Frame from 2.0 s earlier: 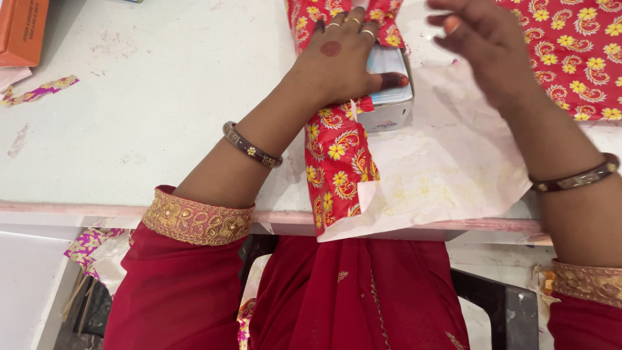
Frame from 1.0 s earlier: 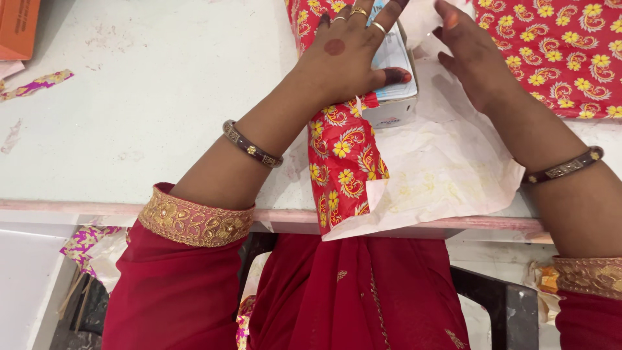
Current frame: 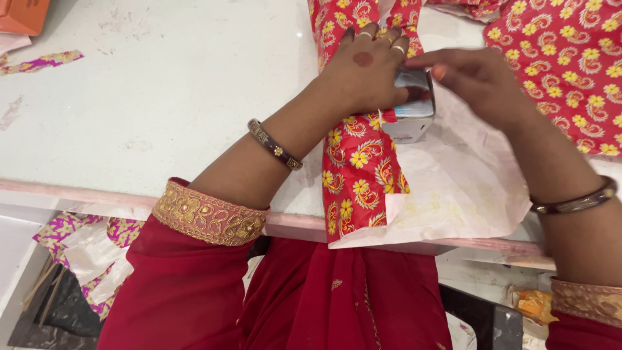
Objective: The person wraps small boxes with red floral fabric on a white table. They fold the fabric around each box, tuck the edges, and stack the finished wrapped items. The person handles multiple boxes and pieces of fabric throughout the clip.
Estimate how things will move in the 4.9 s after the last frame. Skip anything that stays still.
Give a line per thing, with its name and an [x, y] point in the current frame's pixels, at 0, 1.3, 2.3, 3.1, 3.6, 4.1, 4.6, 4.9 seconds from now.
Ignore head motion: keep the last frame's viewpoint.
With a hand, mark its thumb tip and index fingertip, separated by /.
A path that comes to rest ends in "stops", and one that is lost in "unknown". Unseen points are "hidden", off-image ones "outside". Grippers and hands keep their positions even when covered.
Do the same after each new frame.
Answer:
red floral wrapping sheet with white backing: [379, 151] [392, 154] [394, 150] [395, 154] [382, 142] [389, 135] [389, 132] [392, 127]
small light blue and white box: [408, 97] [416, 94] [414, 108] [413, 109] [400, 113] [401, 113] hidden hidden
left hand: [416, 98]/[403, 39] [424, 93]/[400, 45] [422, 111]/[420, 14] [420, 94]/[400, 60] [421, 92]/[406, 54] [397, 83]/[406, 45] [421, 47]/[420, 5] [391, 8]/[386, 9]
right hand: [436, 71]/[418, 60] [494, 85]/[502, 79] [414, 61]/[430, 12] [421, 56]/[424, 19] [400, 94]/[404, 37] [404, 103]/[398, 43] [381, 105]/[384, 55] [378, 104]/[377, 57]

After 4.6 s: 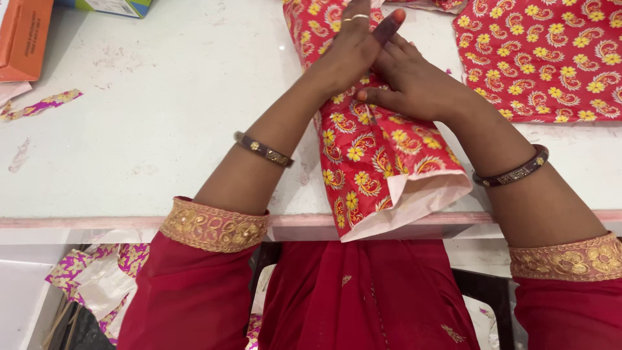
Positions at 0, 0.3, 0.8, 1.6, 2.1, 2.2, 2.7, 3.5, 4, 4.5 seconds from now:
red floral wrapping sheet with white backing: [374, 124] [377, 120] [372, 115] [374, 112] [379, 110] [379, 114] [375, 108] stops
small light blue and white box: hidden hidden hidden hidden [367, 47] [383, 71] hidden hidden hidden hidden
left hand: [394, 41]/[389, 2] [362, 8]/[358, 10] [335, 69]/[334, 36] [362, 89]/[356, 41] [361, 83]/[370, 59] [366, 72]/[381, 47] [348, 71]/[359, 2] [362, 74]/[370, 20] [364, 75]/[373, 39] [364, 72]/[372, 42]
right hand: [362, 99]/[359, 52] [359, 98]/[354, 55] [362, 96]/[360, 48] [425, 18]/[386, 2] [400, 49]/[395, 19] [396, 47]/[392, 19] [360, 79]/outside [400, 39]/[397, 23] [383, 39]/[387, 33] [404, 45]/[404, 41]

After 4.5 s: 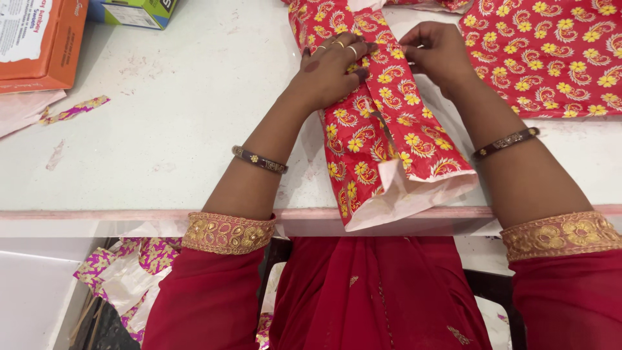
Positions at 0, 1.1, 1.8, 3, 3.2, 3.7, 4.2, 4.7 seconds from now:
left hand: [364, 74]/[371, 45] [360, 75]/[367, 36] [360, 74]/[365, 46] [358, 75]/[363, 52] [362, 75]/[364, 53] [357, 75]/[360, 51] stops
right hand: [403, 48]/[403, 44] [404, 45]/[402, 42] [397, 40]/[399, 37] [422, 30]/[416, 24] [428, 40]/[420, 33] [408, 55]/[400, 46] [399, 57]/[394, 45] [400, 50]/[395, 34]

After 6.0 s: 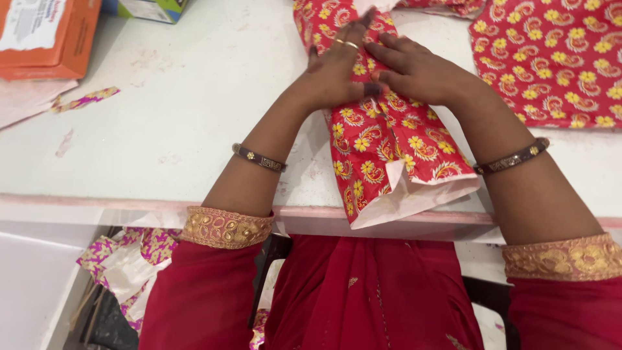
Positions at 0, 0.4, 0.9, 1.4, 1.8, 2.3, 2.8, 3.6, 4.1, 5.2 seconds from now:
red floral wrapping sheet with white backing: [379, 112] [383, 98] [379, 105] [375, 103] [377, 105] [374, 88] [370, 88] [372, 96] [371, 91] [359, 73]
left hand: [384, 96]/[368, 11] [401, 147]/[412, 67] [334, 168]/[364, 144] [350, 170]/[371, 161] [366, 223]/[390, 202] [431, 161]/[459, 152] [378, 161]/[403, 148] [395, 239]/[417, 176] [395, 180]/[403, 167] [351, 70]/[313, 21]
right hand: [379, 80]/[371, 44] [379, 96]/[368, 56] [369, 98]/[375, 47] [367, 99]/[373, 48] [368, 99]/[374, 46] [367, 104]/[373, 51] [368, 100]/[373, 48] [367, 99]/[374, 46] [367, 100]/[372, 49] [374, 85]/[378, 38]

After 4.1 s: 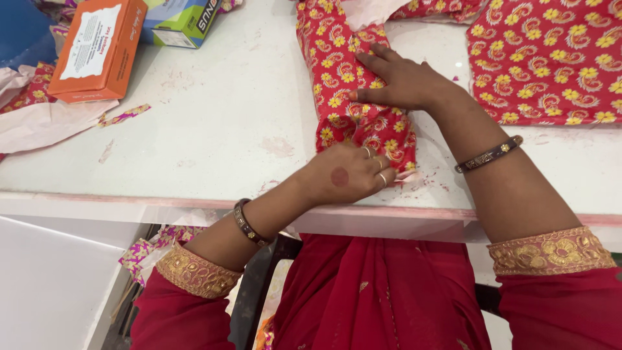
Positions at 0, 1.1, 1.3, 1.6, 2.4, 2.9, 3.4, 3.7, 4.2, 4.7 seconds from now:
red floral wrapping sheet with white backing: [357, 92] [351, 76] [355, 75] [354, 78] [355, 82] [358, 86] [357, 84] [360, 83] stops
small light blue and white box: hidden [356, 52] [360, 46] [364, 43] [361, 46] [363, 49] [369, 43] [372, 41] [372, 42] [363, 52]
left hand: [380, 175]/[388, 162] [342, 74]/[307, 33] [345, 72]/[314, 33] [346, 73]/[340, 41] [344, 72]/[350, 50] [343, 72]/[348, 49] [344, 71]/[349, 48] [347, 71]/[350, 49] [348, 73]/[352, 49] [349, 71]/[330, 39]
right hand: [355, 101]/[361, 53] [362, 87]/[367, 43] [362, 81]/[369, 41] [365, 84]/[368, 47] [369, 75]/[376, 15] [371, 77]/[379, 46] [367, 77]/[380, 26] [374, 81]/[401, 36] [374, 79]/[393, 23] [373, 72]/[386, 14]

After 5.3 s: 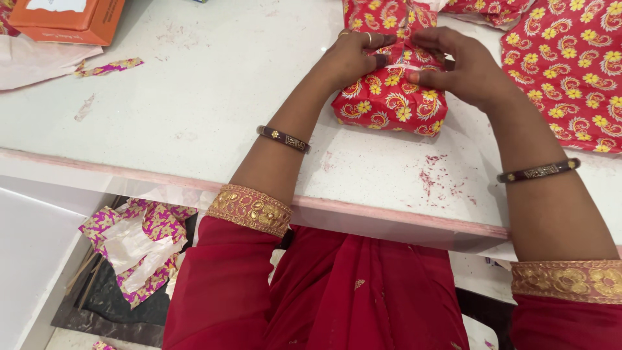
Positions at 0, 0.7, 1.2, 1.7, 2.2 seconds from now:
red floral wrapping sheet with white backing: [392, 73] [395, 36] [389, 25] [393, 18] [421, 49]
small light blue and white box: [407, 36] [407, 28] [436, 1] [430, 26] hidden
left hand: [390, 60]/[388, 31] [390, 46]/outside [361, 3]/outside [339, 9]/[350, 2] [349, 19]/[358, 24]
right hand: [414, 74]/[417, 34] [414, 63]/[425, 13] [417, 71]/[408, 59] [408, 83]/[407, 52] [408, 88]/[411, 65]

